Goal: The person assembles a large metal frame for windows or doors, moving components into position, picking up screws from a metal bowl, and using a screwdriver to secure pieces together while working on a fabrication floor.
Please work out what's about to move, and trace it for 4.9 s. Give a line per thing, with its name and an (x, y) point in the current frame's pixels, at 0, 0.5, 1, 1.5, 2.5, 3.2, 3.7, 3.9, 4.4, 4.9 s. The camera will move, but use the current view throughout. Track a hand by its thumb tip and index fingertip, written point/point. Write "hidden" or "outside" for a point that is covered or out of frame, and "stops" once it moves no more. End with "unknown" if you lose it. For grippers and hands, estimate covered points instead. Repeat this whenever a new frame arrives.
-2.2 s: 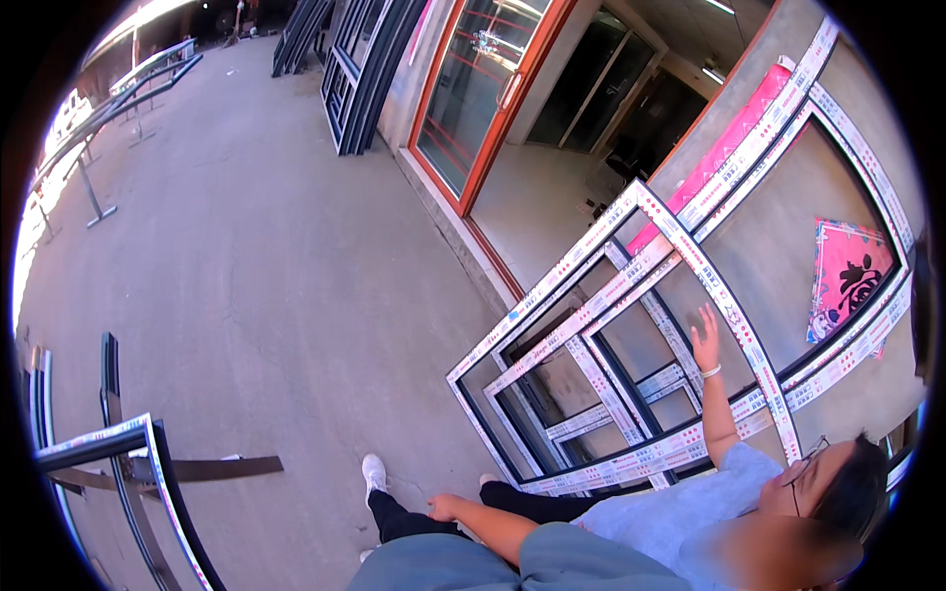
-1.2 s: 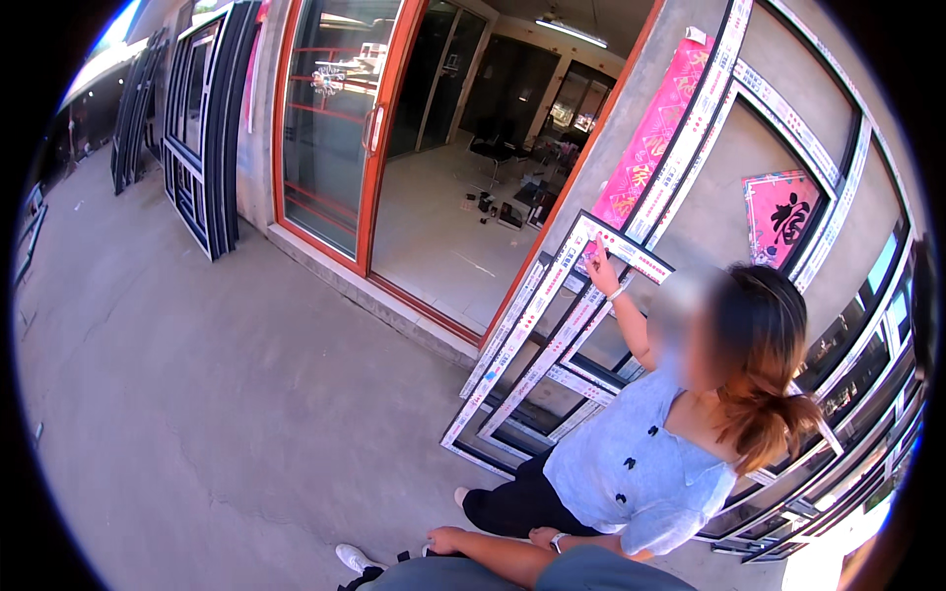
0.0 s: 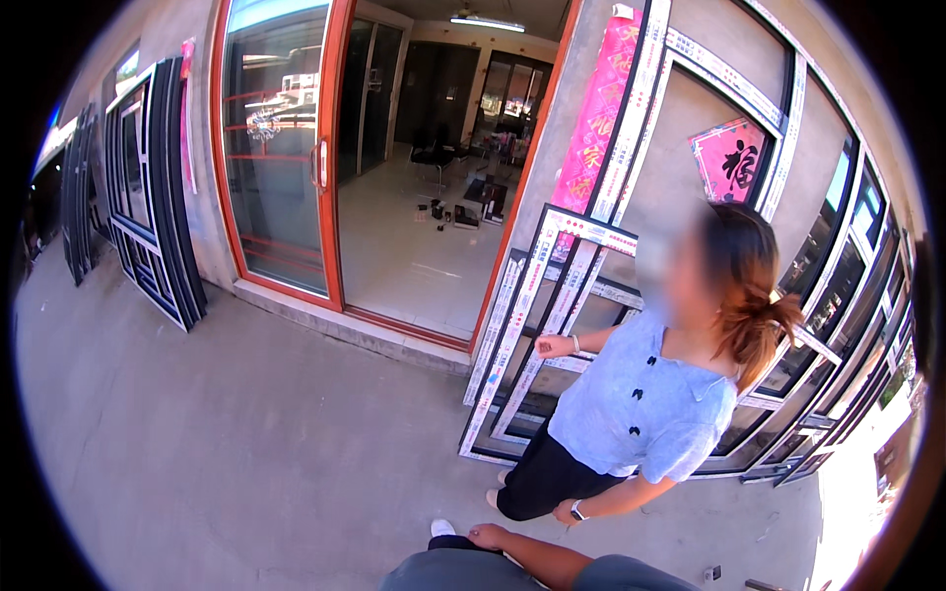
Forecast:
left hand: outside outside (297, 588)/outside outside unknown
right hand: (467, 535)/(471, 536) (428, 519)/(434, 519) (320, 428)/(325, 431) (225, 474)/(223, 479) unknown

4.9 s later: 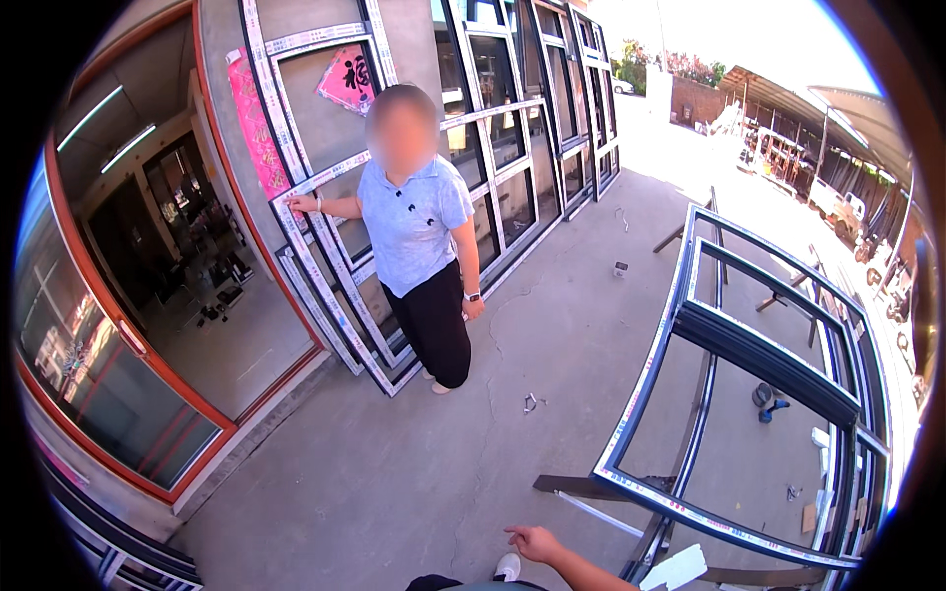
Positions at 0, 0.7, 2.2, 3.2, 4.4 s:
left hand: outside (434, 425)/(431, 426) (571, 239)/(569, 242) (639, 272)/(638, 274) (680, 326)/(687, 319)
right hand: (519, 539)/(509, 531) (555, 437)/(547, 428) (639, 280)/(638, 276) (671, 309)/(677, 312) (722, 394)/(729, 396)

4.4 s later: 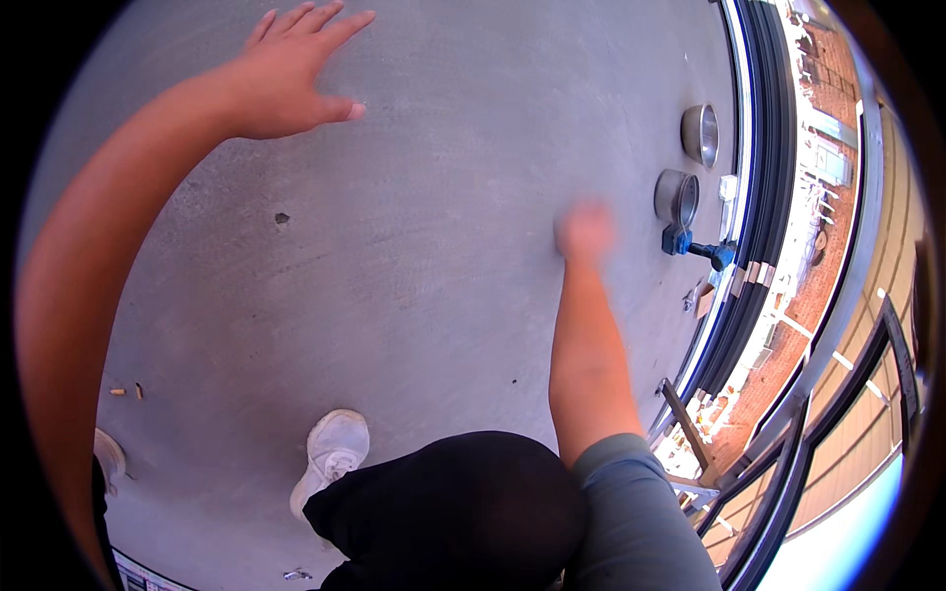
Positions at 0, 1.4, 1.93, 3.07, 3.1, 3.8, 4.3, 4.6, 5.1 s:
deep metal bowl of screws: (676, 197) (667, 195) (622, 291) (502, 335) (491, 324) (390, 235) (69, 306) hidden hidden
teal T-handle screwdriver: hidden (677, 196) (632, 291) (500, 348) (486, 338) (322, 274) hidden hidden hidden
left hand: (330, 99)/(363, 21) (479, 144)/(508, 52) (444, 107)/(488, 39) (267, 210)/(310, 114) (234, 200)/(275, 107) unknown
right hand: (577, 204)/(598, 201) (654, 202)/(670, 203) (611, 306)/(616, 308) (483, 389)/(489, 384) (475, 383)/(480, 378) (338, 367)/(326, 356) unknown

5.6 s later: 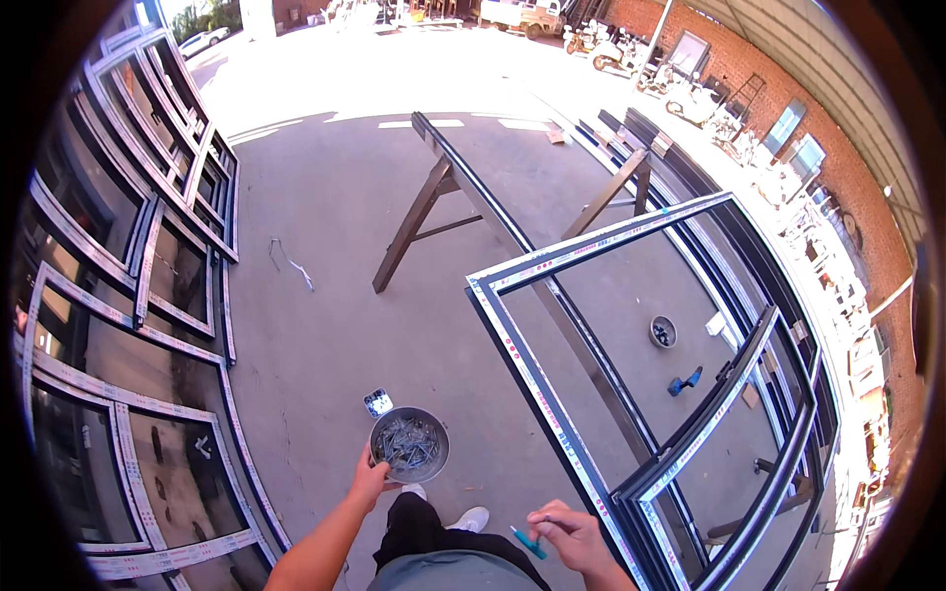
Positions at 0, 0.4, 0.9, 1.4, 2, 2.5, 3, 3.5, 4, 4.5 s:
deep metal bowl of screws: (409, 445) (482, 304) (488, 276) hidden hidden hidden hidden hidden hidden (499, 288)
teal T-handle screwdriver: (529, 542) (572, 549) (494, 589) (458, 588) outside outside outside outside outside outside
left hand: (389, 471)/(378, 439) (449, 333)/(447, 306) (454, 289)/(457, 288) (524, 390)/(525, 389) outside outside outside outside outside (643, 578)/(627, 570)
right hand: (536, 531)/(527, 523) (566, 557)/(553, 569) (486, 589)/outside (448, 590)/(438, 590) outside outside outside outside outside outside

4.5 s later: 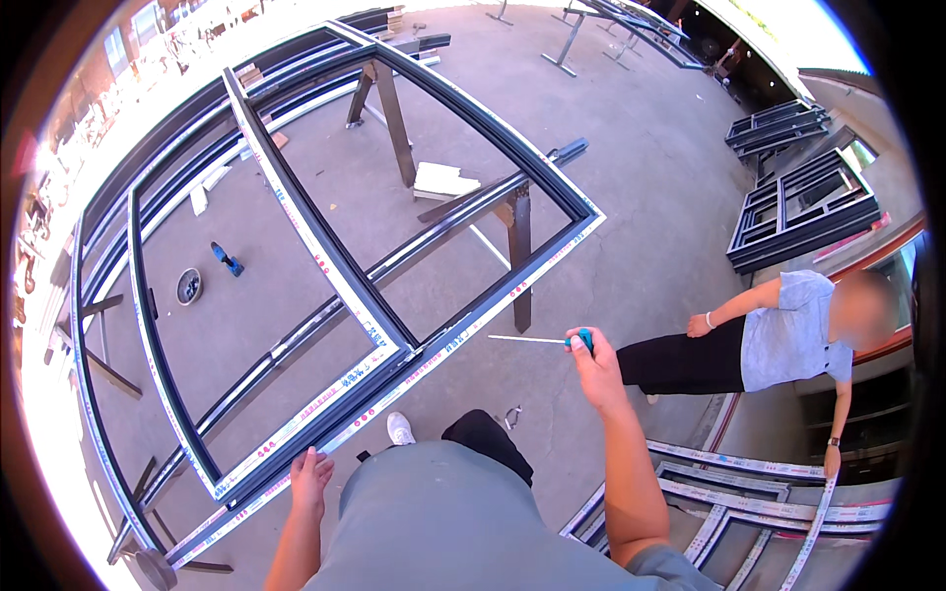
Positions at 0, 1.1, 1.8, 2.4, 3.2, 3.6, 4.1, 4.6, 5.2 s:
teal T-handle screwdriver: (553, 341) (449, 306) (447, 327) (442, 331) (434, 336) (439, 338) (435, 329) (433, 327) (477, 267)
hinged dark metal window sash: (251, 288) (237, 307) (222, 294) (206, 283) (207, 248) (199, 252) (169, 258) (162, 233) (178, 205)
left hand: (310, 449)/(314, 452) (258, 454)/(272, 469) (245, 467)/(252, 486) (195, 467)/(213, 495) (157, 529)/(144, 445) (109, 455)/(154, 380) (92, 441)/(141, 321) (89, 430)/(112, 295) (74, 391)/(113, 253)
right hand: (574, 340)/(572, 339) (468, 312)/(464, 306) (464, 333)/(462, 328) (459, 337)/(456, 332) (450, 341)/(449, 335) (448, 338)/(443, 336) (447, 334)/(440, 333) (445, 333)/(438, 332) (458, 266)/(458, 271)

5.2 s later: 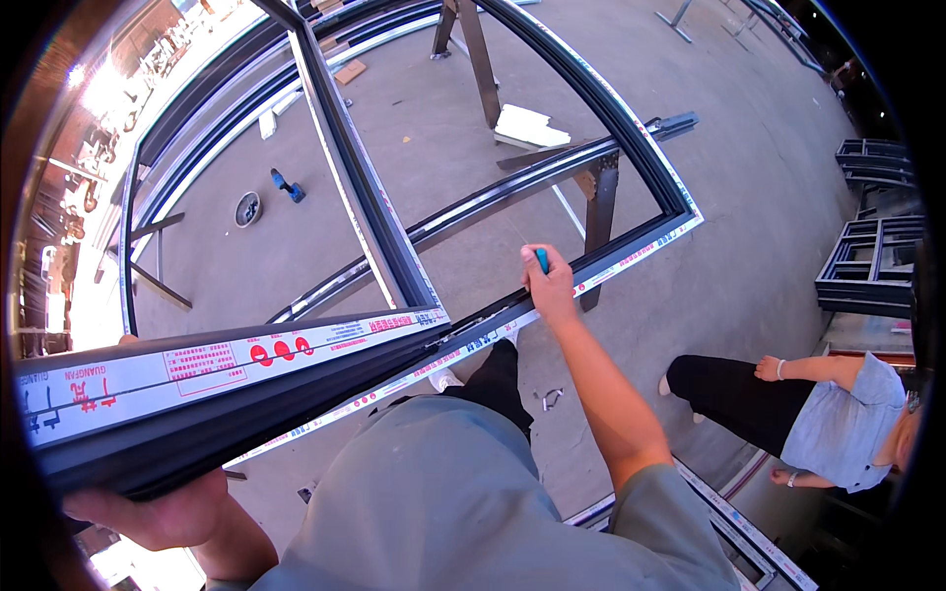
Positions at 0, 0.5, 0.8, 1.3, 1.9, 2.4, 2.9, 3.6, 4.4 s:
teal T-handle screwdriver: (541, 259) (454, 225) (493, 221) (472, 238) (488, 308) (482, 315) (479, 316) (490, 282) (466, 316)
hinged dark metal window sash: (185, 185) (201, 185) (205, 179) (237, 172) (239, 180) (228, 181) (228, 174) (235, 160) (242, 188)
left hand: (85, 511)/(69, 384) (85, 510)/(72, 396) (84, 505)/(69, 404) (84, 485)/(56, 421) (113, 484)/(85, 396) (105, 498)/(97, 368) (87, 515)/(85, 361) unknown
right hand: (518, 254)/(518, 258) (435, 233)/(440, 237) (469, 228)/(469, 232) (466, 269)/(472, 263) (501, 334)/(506, 320) (509, 325)/(498, 315) (505, 323)/(499, 315) (496, 291)/(492, 289) (495, 319)/(478, 317)

